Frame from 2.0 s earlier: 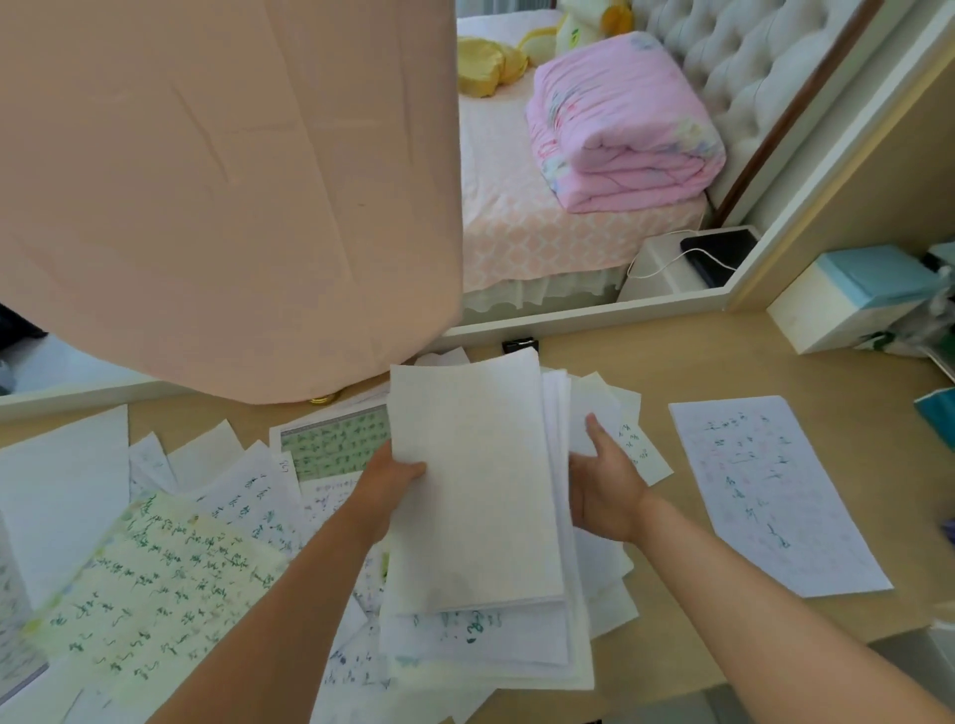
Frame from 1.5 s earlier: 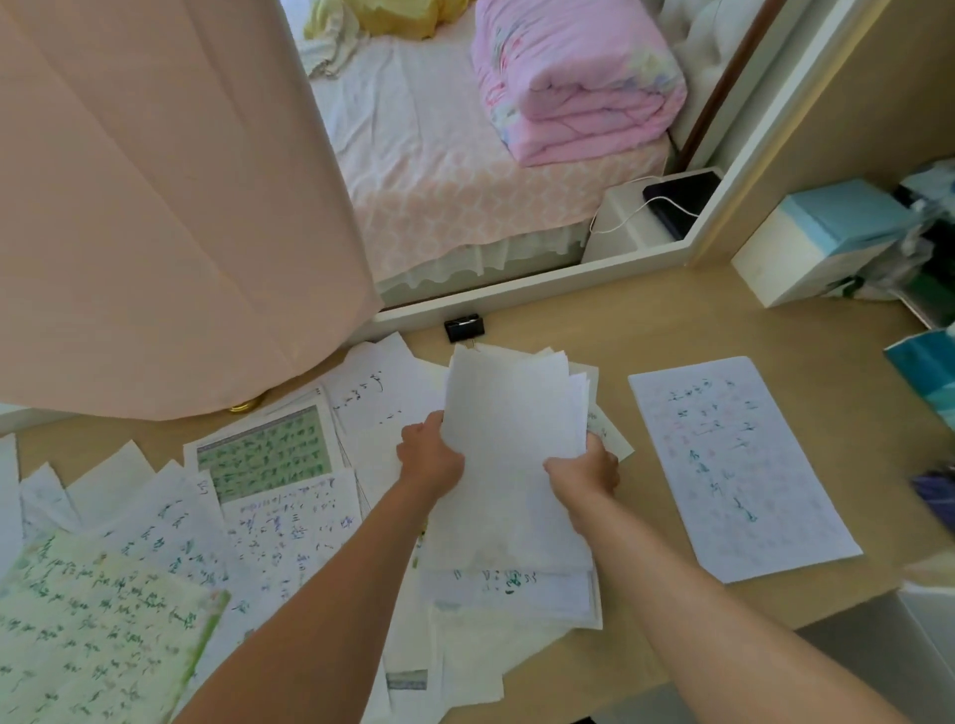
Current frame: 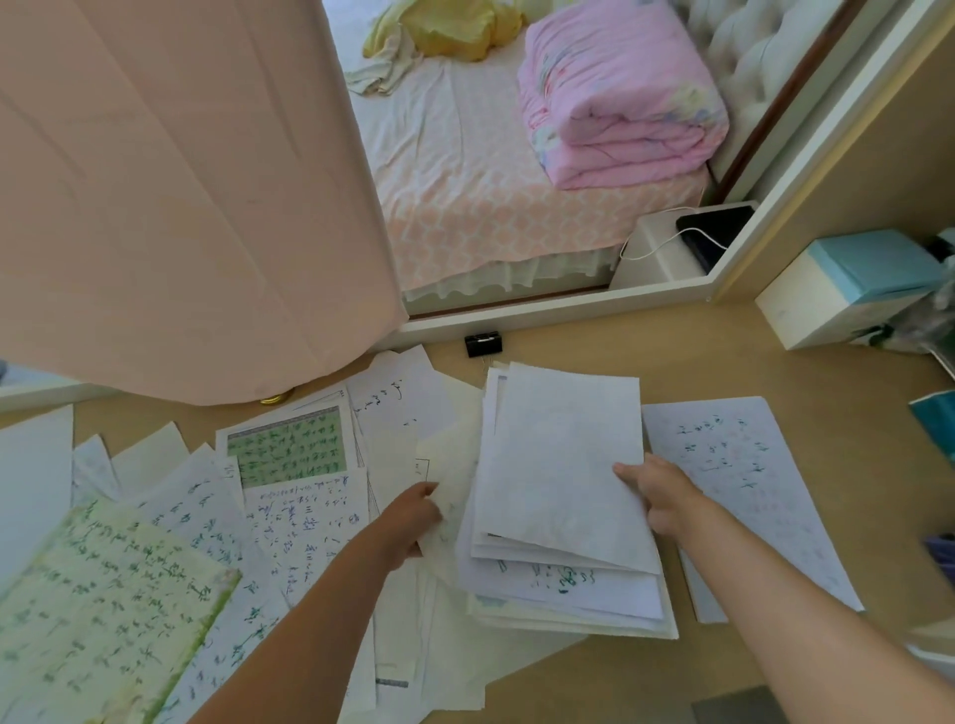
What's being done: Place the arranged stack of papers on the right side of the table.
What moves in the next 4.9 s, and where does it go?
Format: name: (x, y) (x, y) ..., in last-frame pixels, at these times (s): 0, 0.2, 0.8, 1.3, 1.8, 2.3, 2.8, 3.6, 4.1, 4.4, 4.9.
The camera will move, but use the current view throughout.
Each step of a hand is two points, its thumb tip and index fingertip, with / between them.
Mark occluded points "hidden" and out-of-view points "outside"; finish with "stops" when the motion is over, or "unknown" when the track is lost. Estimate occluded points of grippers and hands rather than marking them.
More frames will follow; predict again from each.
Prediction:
stack of white papers: (564, 493) (555, 508) (535, 504) (510, 471) (500, 541) (492, 543) (495, 527) (523, 465) (759, 510) (750, 509) (744, 502)
left hand: (437, 515)/(450, 493) (466, 495)/(476, 532) (489, 522)/(487, 499) (460, 499)/(446, 487) (436, 510)/(401, 486) (383, 464)/(379, 464) (435, 509)/(409, 481) (459, 477)/(454, 461) (694, 490)/(684, 480) (686, 490)/(680, 478) (629, 461)/(598, 441)
right hand: (611, 472)/(609, 462) (611, 495)/(605, 473) (591, 502)/(615, 478) (591, 473)/(594, 445) (566, 509)/(580, 466) (566, 507)/(552, 474) (564, 505)/(552, 475) (604, 496)/(596, 477) (837, 503)/(817, 474) (818, 495)/(808, 471) (719, 463)/(703, 440)

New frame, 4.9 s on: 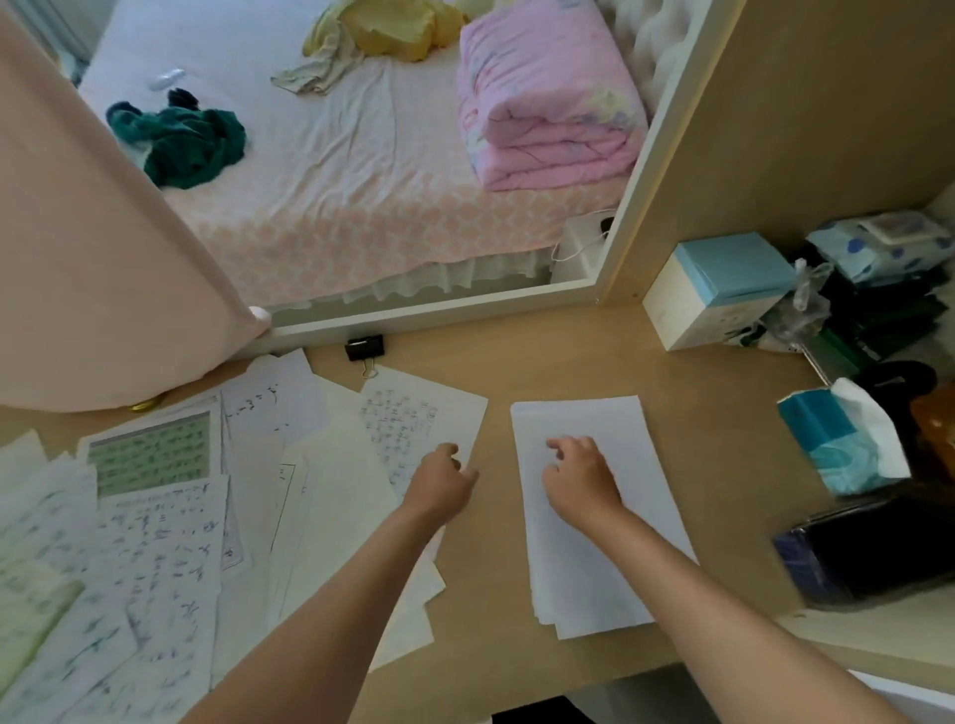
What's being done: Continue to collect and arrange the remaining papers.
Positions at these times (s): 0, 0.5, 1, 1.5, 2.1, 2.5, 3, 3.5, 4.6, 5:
stack of handwritten and cream papers: hidden hidden hidden (241, 583) (291, 548) (291, 551) (306, 543) (287, 546) (339, 544) (351, 538)
white sheet with blue handwriting: (157, 597) (154, 603) (185, 622) (232, 592) (278, 554) (281, 560) (292, 551) (275, 552) (329, 548) (343, 543)
sheet with green panel: (149, 454) (149, 454) (228, 450) (259, 441) (279, 425) (314, 422) (300, 422) hidden hidden hidden
sheet with red grid writing: hidden hidden outside outside outside outside (94, 518) (68, 543) hidden hidden
left hand: (473, 465)/(452, 444) (249, 565)/(215, 494) (222, 556)/(198, 499) (182, 541)/(144, 491) (212, 508)/(226, 505) (201, 539)/(216, 493) (184, 560)/(222, 507) (150, 533)/(160, 487) (180, 502)/(172, 511) (207, 529)/(212, 507)
right hand: (558, 464)/(553, 441) (343, 524)/(392, 490) (246, 542)/(289, 514) (301, 513)/(306, 523) (342, 457)/(354, 483) (293, 508)/(332, 492) (311, 481)/(321, 480) (310, 498)/(322, 493) (358, 498)/(366, 484) (369, 496)/(371, 484)

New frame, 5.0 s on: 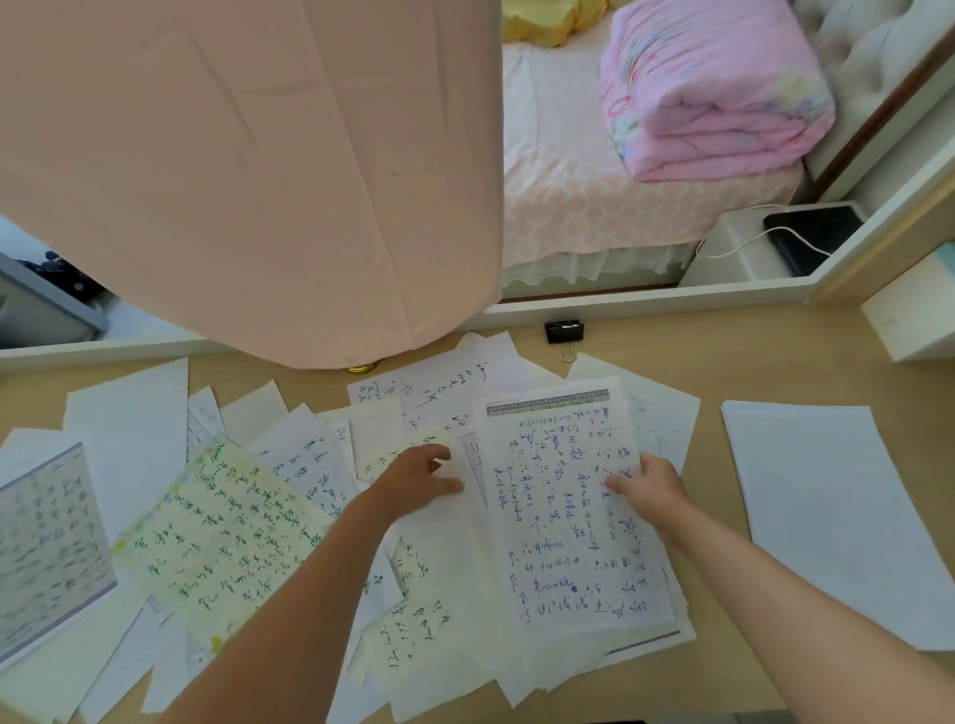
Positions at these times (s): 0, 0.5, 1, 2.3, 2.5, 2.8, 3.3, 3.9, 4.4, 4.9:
stack of handwritten and cream papers: (573, 515) (566, 515) (479, 517) (652, 496) (647, 495) (639, 501) stops
white sheet with blue handwriting: (573, 519) (567, 520) (479, 522) (652, 500) (647, 499) (639, 505) stops
white sheet with small handwriting: (654, 418) (654, 418) (622, 429) hidden hidden hidden hidden hidden hidden hidden
white sheet with sparse handwriting: (445, 388) (445, 388) (445, 388) (445, 388) (445, 388) (445, 388) (434, 393) (502, 392) (518, 441) (542, 462)
cream sheet with green handwriting: (410, 597) (410, 597) (410, 597) (410, 597) (410, 597) (410, 597) (410, 597) (410, 597) (423, 540) (416, 567)
left hand: (459, 488)/(451, 468) (409, 472)/(432, 483) (419, 494)/(412, 485) (570, 430)/(562, 392) (589, 440)/(568, 398) (561, 447)/(540, 396) (501, 451)/(482, 414) (496, 420)/(506, 437) (415, 500)/(380, 435) (431, 455)/(436, 447)
right hand: (609, 477)/(607, 465) (607, 482)/(608, 471) (603, 488)/(612, 457) (722, 479)/(725, 463) (714, 483)/(716, 465) (704, 483)/(706, 468) (608, 492)/(576, 455) (476, 461)/(514, 406) (577, 479)/(561, 462) (590, 461)/(584, 476)

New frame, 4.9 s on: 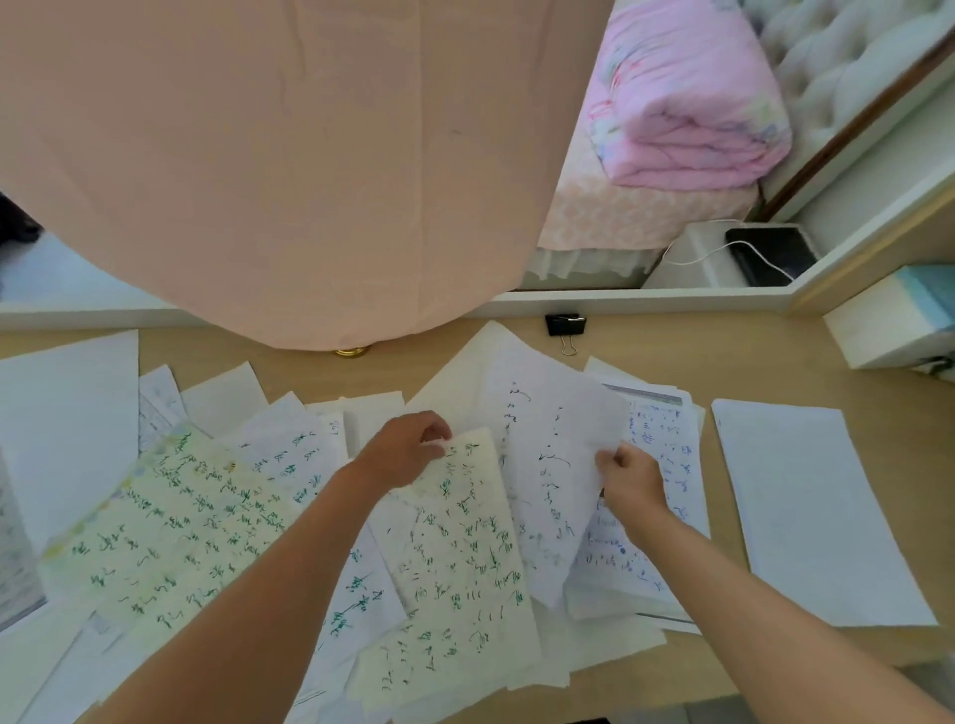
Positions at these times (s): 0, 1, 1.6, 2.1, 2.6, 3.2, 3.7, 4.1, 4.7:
cream sheet with green handwriting: (448, 567) (665, 484) (678, 473) (678, 473) (678, 473) (678, 473) (678, 473) (678, 473) hidden
cream sheet with black border: hidden (480, 522) (511, 528) (509, 537) (494, 467) (595, 480) (613, 472) (621, 464) (621, 464)
blank cream sheet: (463, 376) (463, 376) (463, 376) (463, 376) (463, 376) (493, 415) (505, 408) (519, 427) (639, 500)
left hand: (440, 447)/(446, 438) (583, 463)/(534, 431) (515, 455)/(492, 416) (494, 458)/(487, 466) (433, 416)/(438, 411) (483, 426)/(430, 375) (496, 383)/(491, 375) (512, 432)/(509, 423) (571, 460)/(522, 422)
right hand: (605, 456)/(599, 470) (678, 486)/(701, 466) (621, 505)/(592, 461) (562, 510)/(556, 457) (536, 444)/(530, 444) (607, 490)/(668, 456) (646, 493)/(656, 434) (634, 442)/(619, 446) (684, 496)/(706, 484)

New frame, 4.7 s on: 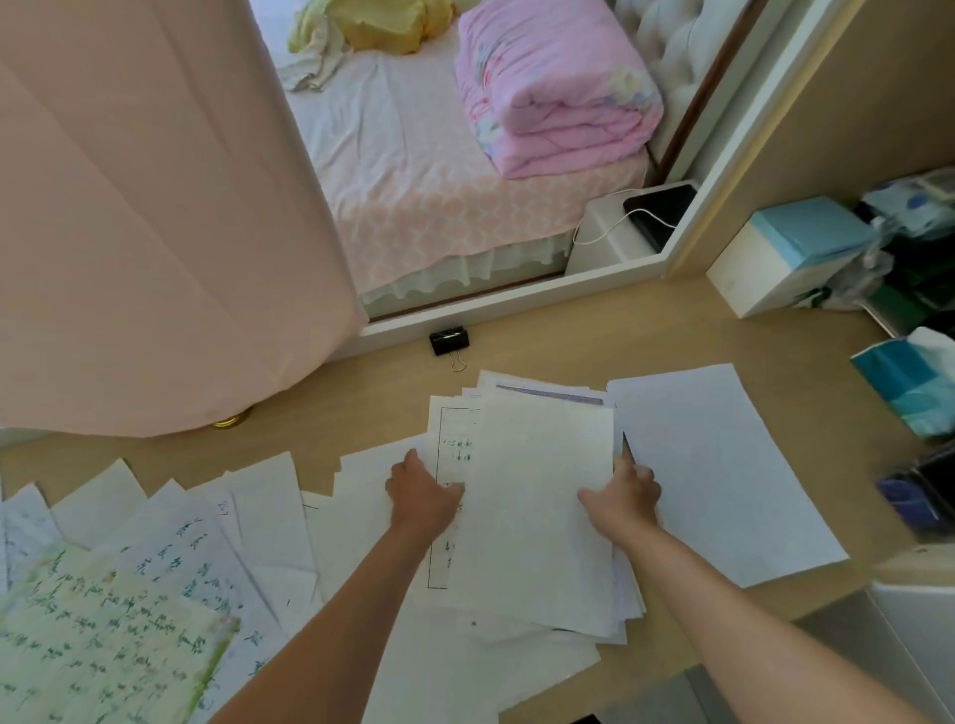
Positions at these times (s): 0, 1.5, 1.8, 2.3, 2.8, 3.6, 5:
stack of handwritten and cream papers: (540, 508) (534, 515) (534, 514) (525, 505) (555, 505) (423, 499) (446, 567)
blank cream sheet: (537, 508) (532, 527) (531, 528) (524, 515) (553, 515) (423, 511) (447, 570)
left hand: (462, 484)/(412, 454) (512, 465)/(489, 444) (502, 470)/(494, 454) (447, 495)/(469, 466) (506, 468)/(474, 455) (380, 494)/(369, 467) (382, 534)/(327, 525)
right hand: (583, 492)/(607, 472) (578, 501)/(579, 471) (576, 500)/(585, 472) (562, 485)/(565, 465) (593, 484)/(597, 473) (482, 485)/(477, 478) (514, 507)/(499, 489)

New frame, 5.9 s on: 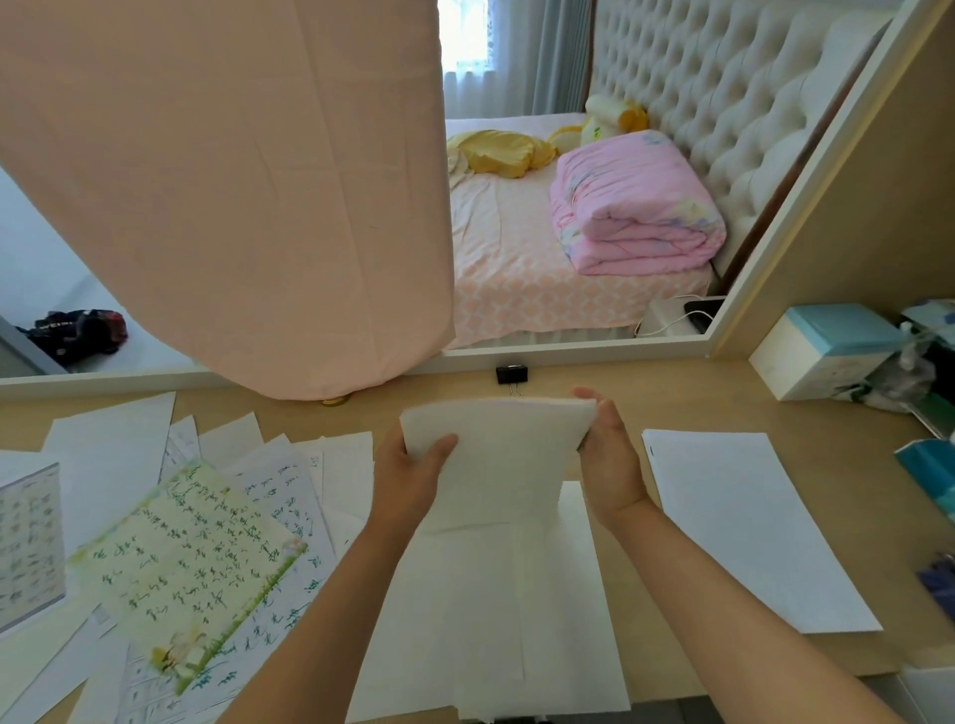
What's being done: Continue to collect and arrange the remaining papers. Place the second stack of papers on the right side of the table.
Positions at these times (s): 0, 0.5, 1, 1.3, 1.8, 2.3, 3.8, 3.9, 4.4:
stack of handwritten and cream papers: (495, 463) (493, 476) (663, 496) (749, 513) (688, 521) (645, 515) stops
blank cream sheet: (495, 466) (492, 482) (663, 496) (749, 513) (688, 521) (645, 515) stops
blank off-white sheet: (540, 612) (540, 612) (540, 612) (540, 612) (540, 612) (540, 612) (467, 552) (484, 541) (481, 561)
left hand: (453, 435)/(441, 420) (442, 466)/(438, 451) (603, 454)/(615, 445) (682, 492)/(694, 487) (651, 502)/(621, 489) (551, 493)/(529, 471) (397, 536)/(378, 480) (385, 526)/(363, 472) (389, 504)/(390, 484)
right hand: (587, 400)/(565, 404) (550, 480)/(546, 466) (725, 488)/(724, 465) (823, 515)/(811, 483) (762, 524)/(739, 506) (639, 489)/(628, 460) (487, 533)/(503, 529) (508, 526)/(520, 523) (513, 539)/(513, 525)

